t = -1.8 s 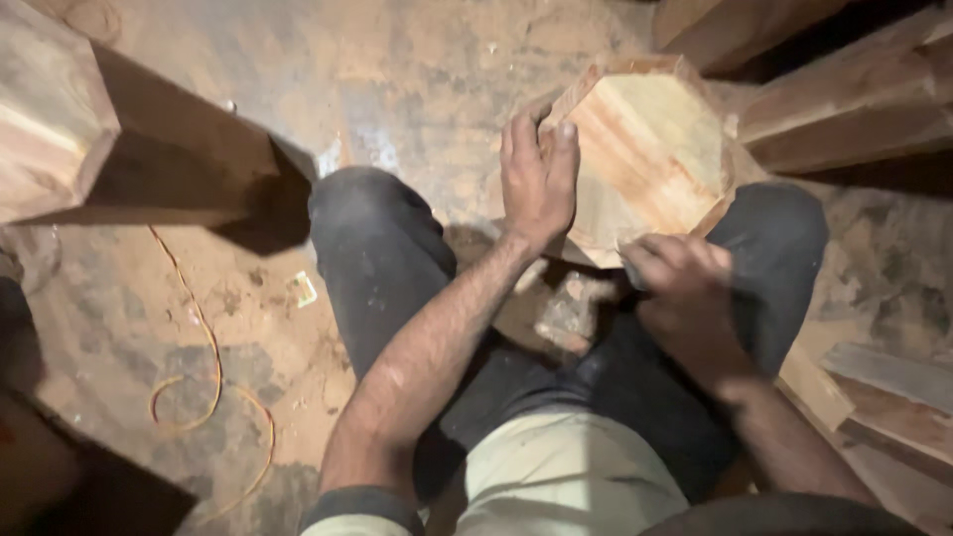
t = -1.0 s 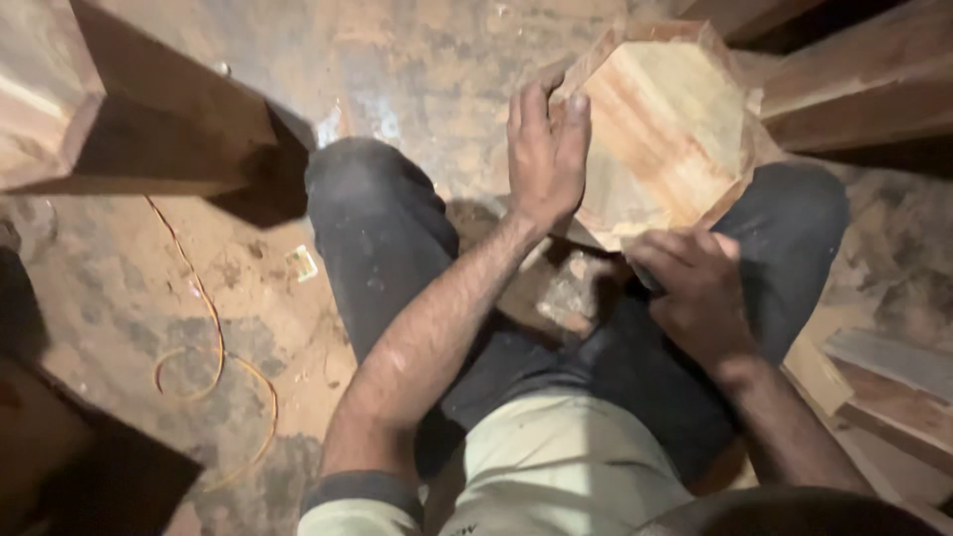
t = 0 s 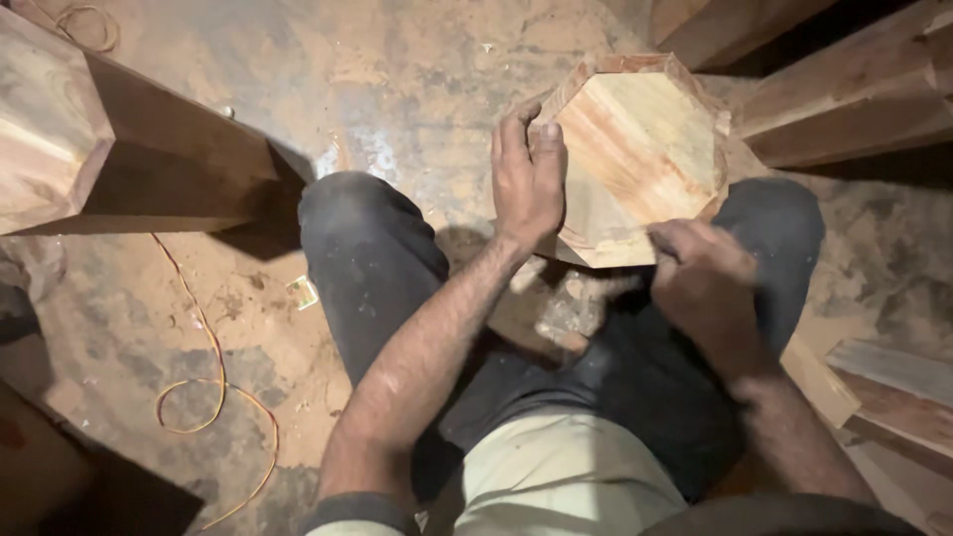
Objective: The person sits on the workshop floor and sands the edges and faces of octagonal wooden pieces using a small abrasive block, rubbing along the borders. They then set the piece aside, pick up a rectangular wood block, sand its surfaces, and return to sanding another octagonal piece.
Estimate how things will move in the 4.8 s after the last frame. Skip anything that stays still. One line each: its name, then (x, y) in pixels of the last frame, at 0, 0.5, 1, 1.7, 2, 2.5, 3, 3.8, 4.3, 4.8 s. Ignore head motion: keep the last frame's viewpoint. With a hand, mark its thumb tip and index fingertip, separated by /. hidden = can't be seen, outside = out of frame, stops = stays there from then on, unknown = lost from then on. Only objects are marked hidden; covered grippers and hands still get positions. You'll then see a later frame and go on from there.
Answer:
octagonal wooden column: (634, 156) (634, 160) (626, 162) (628, 165) (627, 161) (612, 167) (602, 162) (659, 156) (660, 152) (667, 148)
small dark abrasive block: (663, 247) (619, 265) (671, 308) (646, 288) (644, 254) (618, 317) (693, 260) (719, 253) (656, 260) (688, 247)
left hand: (547, 132)/(533, 106) (544, 128)/(532, 106) (575, 41)/(574, 40) (604, 50)/(600, 52) (595, 51)/(595, 60) (569, 62)/(568, 62) (510, 132)/(487, 118) (580, 94)/(562, 83) (577, 89)/(567, 87) (590, 84)/(579, 82)
right hand: (662, 241)/(654, 233) (639, 283)/(608, 258) (663, 308)/(652, 284) (675, 313)/(636, 275) (650, 268)/(640, 253) (621, 324)/(621, 289) (701, 262)/(702, 249) (719, 252)/(722, 233) (675, 298)/(650, 263) (707, 260)/(685, 231)

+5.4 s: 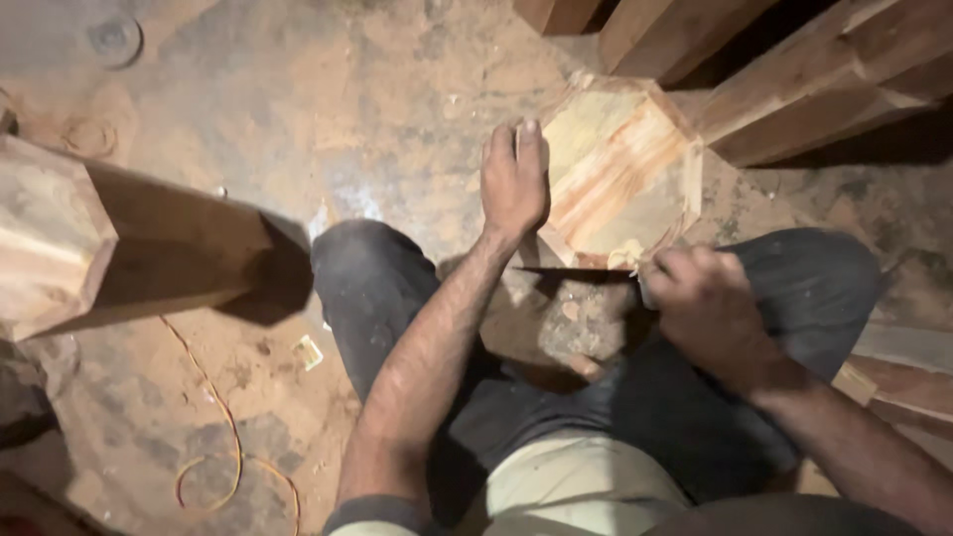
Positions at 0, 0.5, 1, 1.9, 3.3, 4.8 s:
small dark abrasive block: (646, 283) (642, 268) (584, 279) (619, 269) (577, 275) (649, 257)
left hand: (532, 126)/(524, 121) (521, 129)/(519, 128) (509, 135)/(516, 148) (506, 135)/(513, 145) (518, 127)/(521, 132) (524, 126)/(526, 134)
right hand: (669, 296)/(649, 269) (656, 276)/(629, 250) (597, 293)/(580, 259) (625, 297)/(611, 253) (588, 278)/(575, 266) (667, 265)/(644, 240)

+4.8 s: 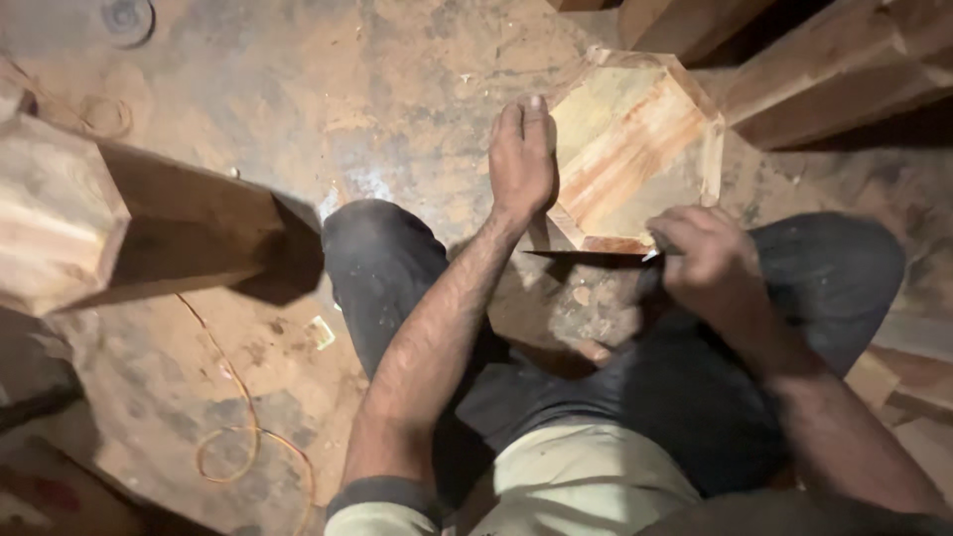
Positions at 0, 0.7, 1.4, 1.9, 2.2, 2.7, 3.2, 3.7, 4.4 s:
octagonal wooden column: (631, 153) (613, 161) (592, 170) (586, 167) (592, 174) (602, 184) (617, 181) (628, 178) (625, 181)
small dark abrasive block: (660, 240) (584, 260) (658, 245) (677, 263) (668, 270) (712, 187) (637, 270) (690, 271) (658, 285)
left hand: (535, 104)/(537, 114) (530, 116)/(515, 88) (492, 112)/(500, 116) (515, 56)/(521, 59) (503, 98)/(503, 124) (503, 187)/(481, 161) (519, 146)/(515, 123) (530, 132)/(537, 132) (528, 130)/(538, 136)
right hand: (678, 248)/(654, 223) (615, 280)/(587, 259) (649, 249)/(656, 236) (675, 267)/(673, 243) (675, 276)/(669, 254) (709, 187)/(711, 149) (632, 307)/(636, 261) (702, 286)/(676, 258) (672, 291)/(652, 275)

